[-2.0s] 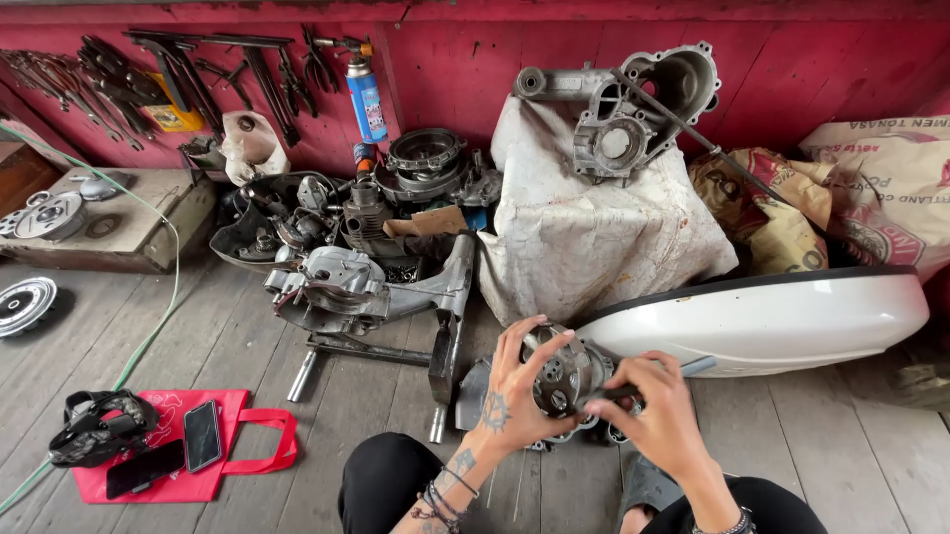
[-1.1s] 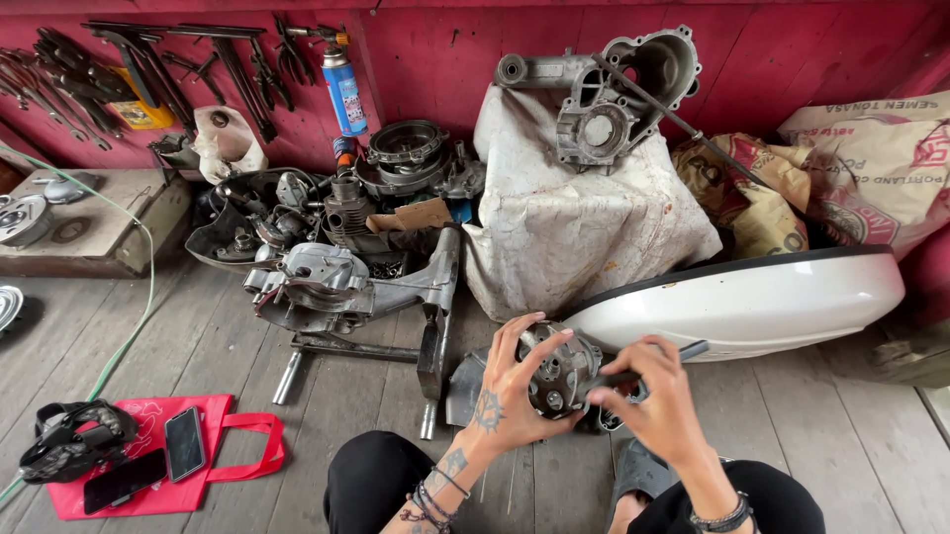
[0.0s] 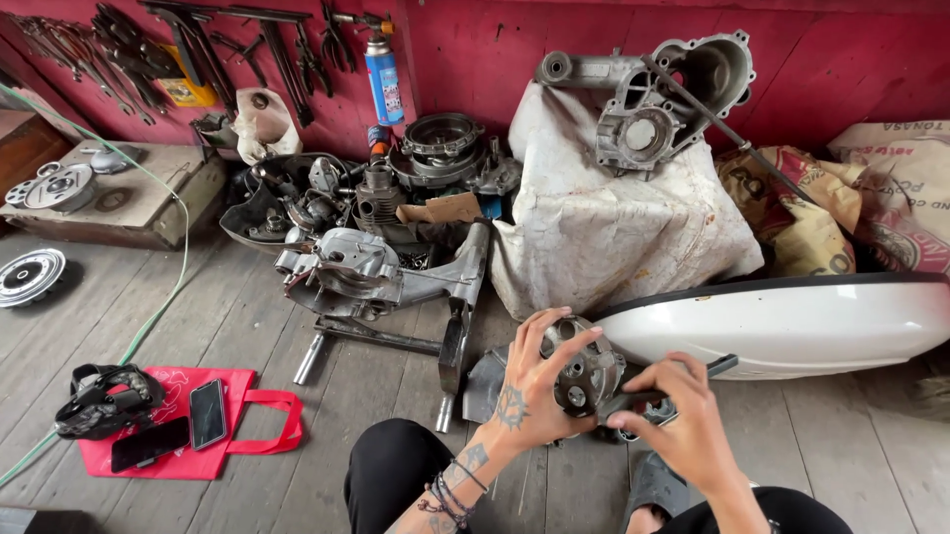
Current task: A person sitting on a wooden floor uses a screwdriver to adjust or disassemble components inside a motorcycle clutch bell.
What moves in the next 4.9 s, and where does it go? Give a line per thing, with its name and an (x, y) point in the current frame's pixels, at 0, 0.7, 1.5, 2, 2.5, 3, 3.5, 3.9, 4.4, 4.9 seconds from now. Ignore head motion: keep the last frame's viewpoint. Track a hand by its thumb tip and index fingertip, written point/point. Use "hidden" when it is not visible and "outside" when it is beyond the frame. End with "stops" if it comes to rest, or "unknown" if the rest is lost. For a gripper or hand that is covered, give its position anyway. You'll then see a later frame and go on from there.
long flat metal hand tool: (668, 387) (689, 379) (684, 385) (662, 394) (686, 385) (658, 396) (687, 383) (670, 392) (693, 382) (674, 394)
left hand: (599, 410)/(599, 331) (603, 416)/(607, 338) (607, 417)/(606, 339) (603, 420)/(608, 340) (606, 417)/(612, 341) (600, 415)/(606, 340) (606, 419)/(609, 340) stops
right hand: (612, 426)/(631, 396) (624, 409)/(647, 387) (617, 419)/(642, 393) (604, 430)/(623, 409) (629, 409)/(648, 393) (596, 439)/(616, 412) (620, 414)/(646, 391) (604, 437)/(628, 410) (625, 415)/(650, 390) (607, 435)/(634, 405)

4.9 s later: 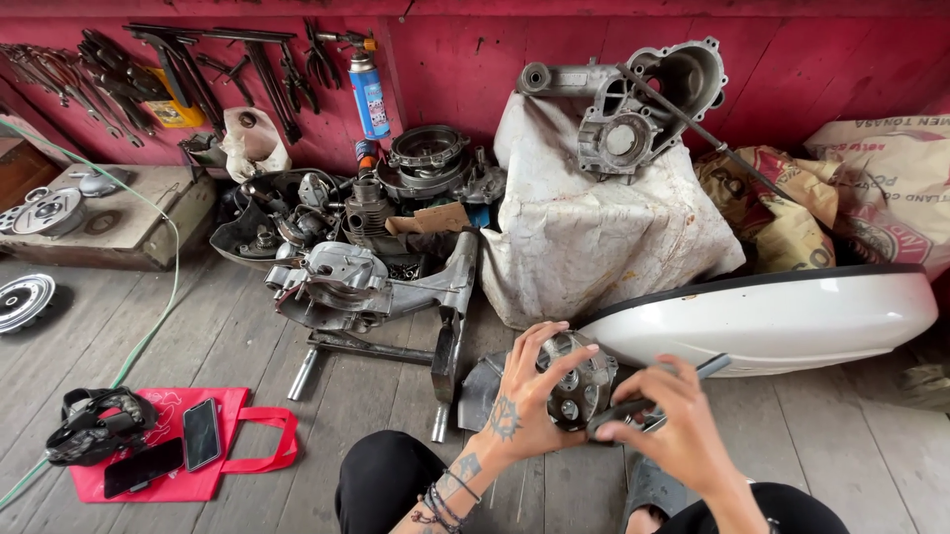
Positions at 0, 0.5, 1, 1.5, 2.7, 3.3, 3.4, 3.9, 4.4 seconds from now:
long flat metal hand tool: (659, 395) (677, 383) (677, 384) (662, 394) (670, 389) (680, 384) (678, 385) (661, 395) (677, 384)
right hand: (595, 438)/(621, 407) (613, 416)/(638, 396) (608, 427)/(632, 397) (601, 433)/(622, 408) (606, 420)/(631, 400) (616, 412)/(639, 393) (614, 416)/(637, 397) (601, 431)/(623, 411) (611, 413)/(636, 394)

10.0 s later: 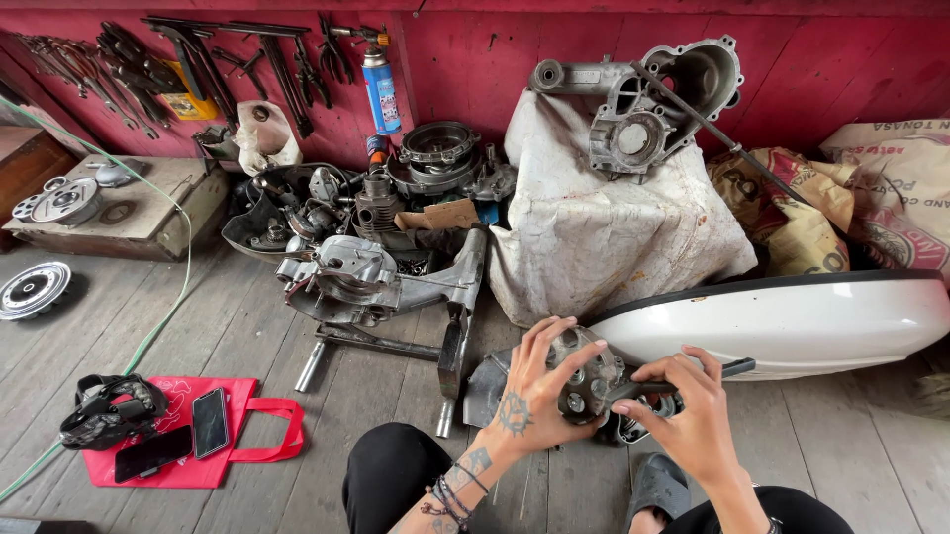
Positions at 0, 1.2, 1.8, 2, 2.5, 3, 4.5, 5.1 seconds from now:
long flat metal hand tool: (680, 381) (682, 383) (675, 386) (688, 379) (666, 391) (677, 386) (674, 392) (665, 397)
right hand: (613, 409)/(636, 389) (615, 414)/(641, 396) (614, 420)/(641, 403) (628, 403)/(649, 390) (606, 426)/(634, 409) (617, 410)/(639, 397) (609, 421)/(637, 405) (605, 430)/(631, 411)

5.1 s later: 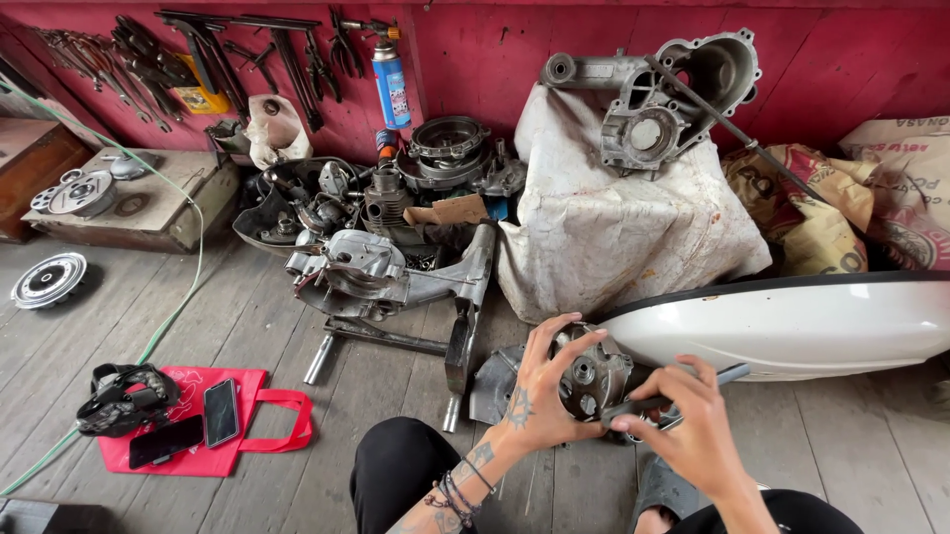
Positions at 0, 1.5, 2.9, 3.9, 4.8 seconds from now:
round perforated metal clutch bell: (586, 375) (585, 369) (583, 348) (578, 342) (577, 336)
long flat metal hand tool: (677, 395) (717, 375) (635, 360) (616, 378) (605, 398)
left hand: (606, 420)/(605, 335) (606, 411)/(594, 319) (558, 344)/(610, 303) (548, 338)/(595, 296) (551, 343)/(585, 288)
right hand: (614, 426)/(641, 408) (644, 382)/(673, 372) (620, 370)/(642, 335) (604, 375)/(619, 340) (591, 398)/(604, 362)

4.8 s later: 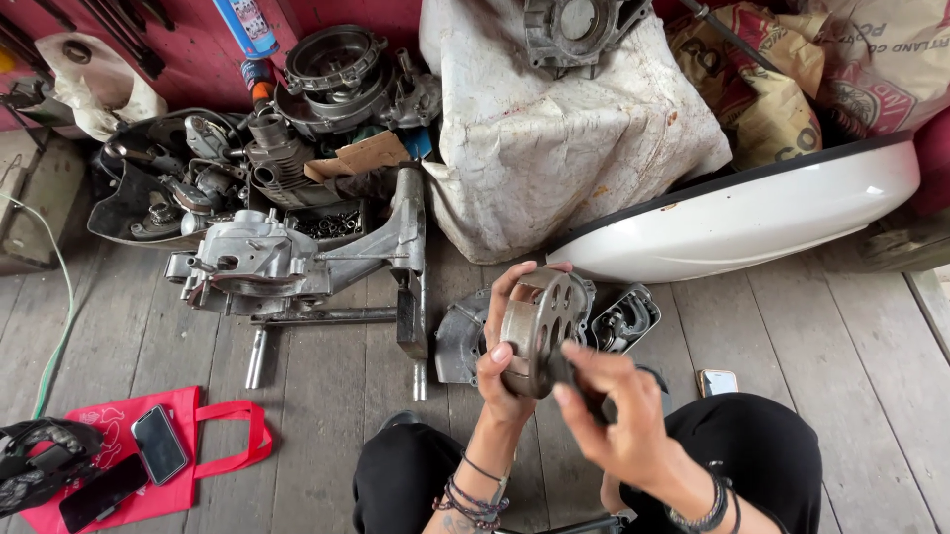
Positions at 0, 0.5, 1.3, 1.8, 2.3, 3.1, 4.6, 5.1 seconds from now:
round perforated metal clutch bell: (539, 332) (537, 332) (538, 334) (538, 333) (549, 334) (547, 335) (512, 324) (504, 321)
long flat metal hand tool: (582, 389) (585, 398) (582, 395) (583, 384) (594, 372) (588, 374) (561, 386) (546, 405)
left hand: (509, 354)/(536, 263) (508, 354)/(536, 262) (515, 357)/(540, 265) (515, 354)/(538, 260) (534, 344)/(558, 264) (534, 342)/(559, 265) (472, 327)/(505, 251) (460, 323)/(495, 253)
right hand: (565, 387)/(573, 348) (560, 393)/(570, 359) (562, 394)/(569, 359) (564, 384)/(567, 347) (578, 371)/(591, 335) (569, 371)/(584, 338) (545, 384)/(545, 354) (532, 407)/(530, 370)

